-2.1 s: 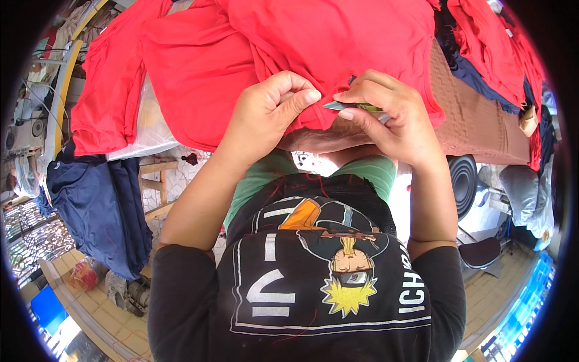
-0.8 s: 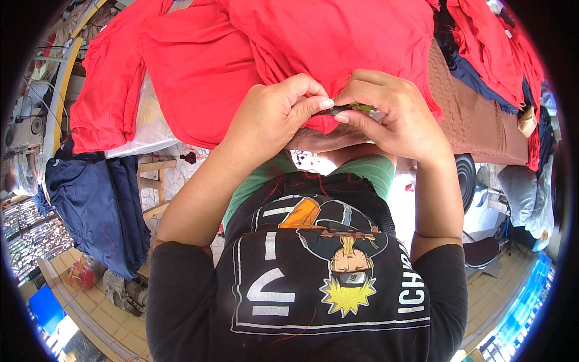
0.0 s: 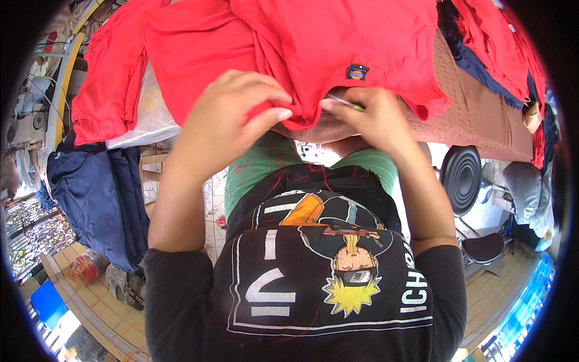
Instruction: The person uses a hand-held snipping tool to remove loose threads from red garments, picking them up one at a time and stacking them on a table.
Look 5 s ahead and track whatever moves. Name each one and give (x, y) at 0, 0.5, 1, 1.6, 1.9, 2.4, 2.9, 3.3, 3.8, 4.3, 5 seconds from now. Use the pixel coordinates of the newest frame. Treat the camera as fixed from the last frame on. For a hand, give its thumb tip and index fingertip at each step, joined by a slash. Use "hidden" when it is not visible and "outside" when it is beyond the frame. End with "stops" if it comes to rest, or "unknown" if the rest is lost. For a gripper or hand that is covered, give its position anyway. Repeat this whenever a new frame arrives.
yellow-handled thread snips: (347, 103) (393, 68) (396, 60) (401, 58) (398, 58) (390, 69) (368, 75) (397, 89) (387, 92) (381, 92) (385, 72)
red shirt with logo patch: (294, 52) (301, 45) (297, 47) (303, 49) (302, 43) (307, 33) (306, 29) (307, 31) (307, 32) (308, 35) (306, 28)
left hand: (284, 111)/(279, 103) (282, 43)/(276, 41) (327, 126)/(323, 121) (299, 166)/(301, 160) (294, 129)/(289, 124) (331, 84)/(338, 62) (331, 61)/(331, 60) (342, 63)/(344, 62) (350, 70)/(352, 72) (352, 77)/(351, 74) (349, 85)/(352, 57)
right hand: (327, 108)/(346, 115) (370, 66)/(366, 80) (376, 52)/(364, 66) (380, 50)/(368, 60) (379, 51)/(369, 61) (367, 73)/(364, 75) (342, 85)/(344, 58) (375, 92)/(377, 83) (373, 94)/(381, 93) (366, 98)/(377, 94) (362, 77)/(357, 72)

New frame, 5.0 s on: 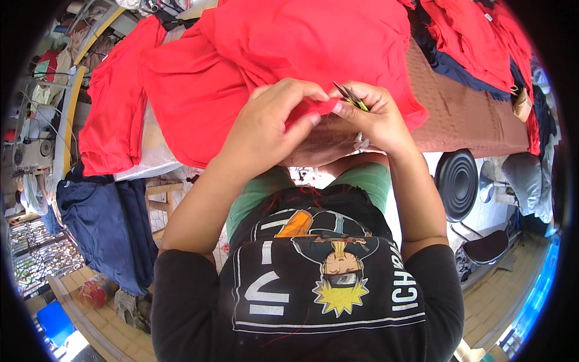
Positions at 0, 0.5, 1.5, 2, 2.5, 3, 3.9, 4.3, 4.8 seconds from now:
yellow-handled thread snips: (352, 99) (338, 95) (426, 44) (414, 52) (391, 77) (394, 92) (371, 103) (372, 99) (382, 101)
red shirt with logo patch: (276, 71) (264, 62) (277, 67) (280, 67) (288, 73) (284, 74) (278, 75) (273, 73) (272, 73)
left hand: (318, 117)/(316, 93) (305, 91)/(299, 70) (318, 45)/(301, 10) (369, 151)/(345, 37) outside/(438, 361) (343, 103)/(337, 88) (343, 86)/(336, 87) (341, 79)/(339, 89) (320, 94)/(306, 79)
right hand: (331, 107)/(327, 102) (333, 104)/(340, 82) (380, 35)/(398, 48) (384, 55)/(388, 52) (360, 83)/(366, 74) (359, 100)/(359, 92) (365, 110)/(372, 99) (355, 105)/(361, 92) (358, 103)/(362, 93)

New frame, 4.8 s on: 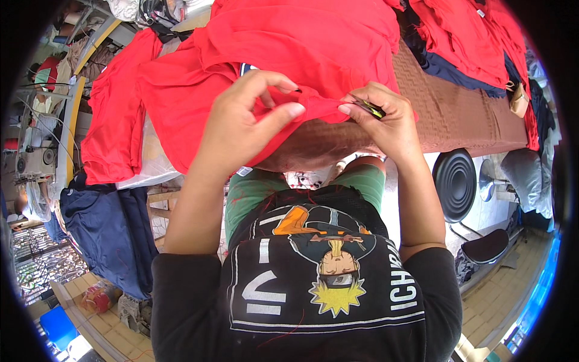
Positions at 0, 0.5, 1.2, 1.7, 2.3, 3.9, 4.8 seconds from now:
yellow-handled thread snips: (367, 107) (360, 118) (349, 115) (355, 108) (374, 96) (412, 68) (309, 65)
red shirt with logo patch: (258, 86) (261, 83) (256, 89) (260, 99) (257, 92) (251, 76) (266, 92)
left hand: (301, 105)/(289, 91) (314, 103)/(312, 102) unknown
right hand: (343, 110)/(348, 101) (339, 127)/(345, 116) (335, 121)/(340, 116) (336, 113)/(340, 103) (349, 93)/(355, 90) (394, 56)/(393, 40) (287, 68)/(294, 70)

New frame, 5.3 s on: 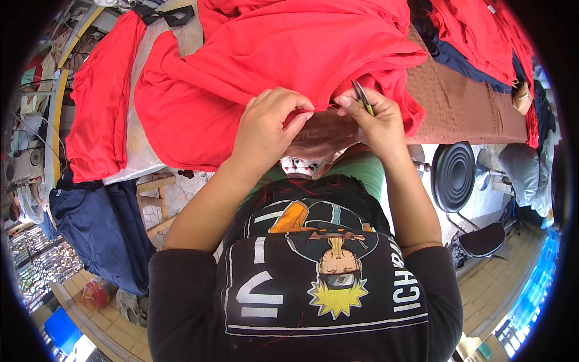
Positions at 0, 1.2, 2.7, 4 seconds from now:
yellow-handled thread snips: (363, 98) (347, 112) (336, 112) (337, 108)
left hand: (309, 117)/(305, 107) (298, 121)/(301, 113) (316, 104)/(310, 104) (301, 109)/(297, 104)
right hand: (340, 105)/(337, 105) (326, 115)/(334, 108) (331, 118)/(328, 109) (333, 114)/(324, 104)

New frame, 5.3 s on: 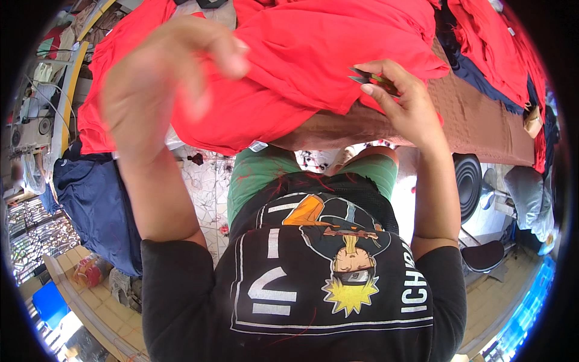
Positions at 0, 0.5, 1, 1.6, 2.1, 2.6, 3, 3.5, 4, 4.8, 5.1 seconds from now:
yellow-handled thread snips: (375, 81) (327, 133) (331, 145) (341, 108) (326, 110) (323, 119) (315, 120) (370, 97) (364, 97) (386, 75) (404, 98)
red shirt with logo patch: (294, 71) (284, 71) (286, 71) (291, 72) (291, 71) (288, 73) (287, 72) (290, 73) (313, 57) stops
left hand: (146, 91)/(208, 102) (256, 108)/(255, 96) (287, 111)/(292, 100) (287, 129)/(286, 123) (292, 122)/(290, 116) (288, 129)/(289, 123) (289, 134)/(291, 129) (260, 98)/(259, 77) (308, 61)/(315, 38) (357, 88)/(359, 80) (353, 85)/(354, 75)
right hand: (365, 88)/(359, 70) (328, 142)/(318, 127) (334, 153)/(316, 140) (331, 113)/(328, 101) (322, 114)/(319, 104) (323, 126)/(319, 112) (318, 125)/(314, 113) (364, 102)/(358, 78) (360, 95)/(356, 73) (361, 69)/(360, 63) (368, 79)/(377, 73)

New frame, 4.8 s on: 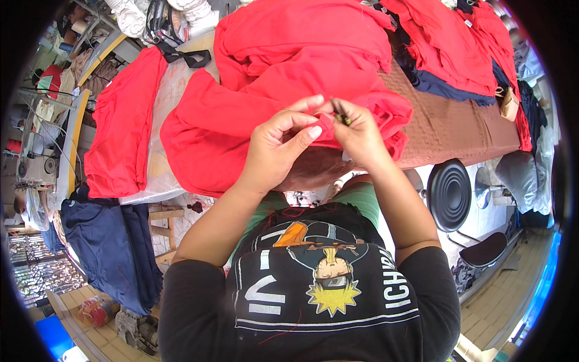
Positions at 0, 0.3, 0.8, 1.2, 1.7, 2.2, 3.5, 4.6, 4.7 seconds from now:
yellow-handled thread snips: (341, 112) (354, 129) (351, 127) (337, 127) (368, 118) (447, 24) (447, 176) (410, 136) (405, 117)
red shirt with logo patch: (280, 113) (281, 110) (280, 109) (280, 110) (273, 117) (291, 58) (323, 81) (301, 100) (302, 98)
left hand: (316, 130)/(318, 122) (313, 128)/(314, 119) (303, 123)/(308, 113) (305, 126)/(309, 116) (302, 123)/(292, 98) (302, 150)/(306, 88) (381, 99)/(384, 86) (279, 73)/(267, 62) (270, 64)/(266, 57)
right hand: (319, 112)/(318, 107) (323, 120)/(329, 114) (332, 133)/(341, 114) (331, 133)/(334, 119) (346, 116)/(338, 105) (437, 37)/(430, 21) (432, 203)/(422, 185) (392, 135)/(403, 126) (388, 119)/(395, 108)

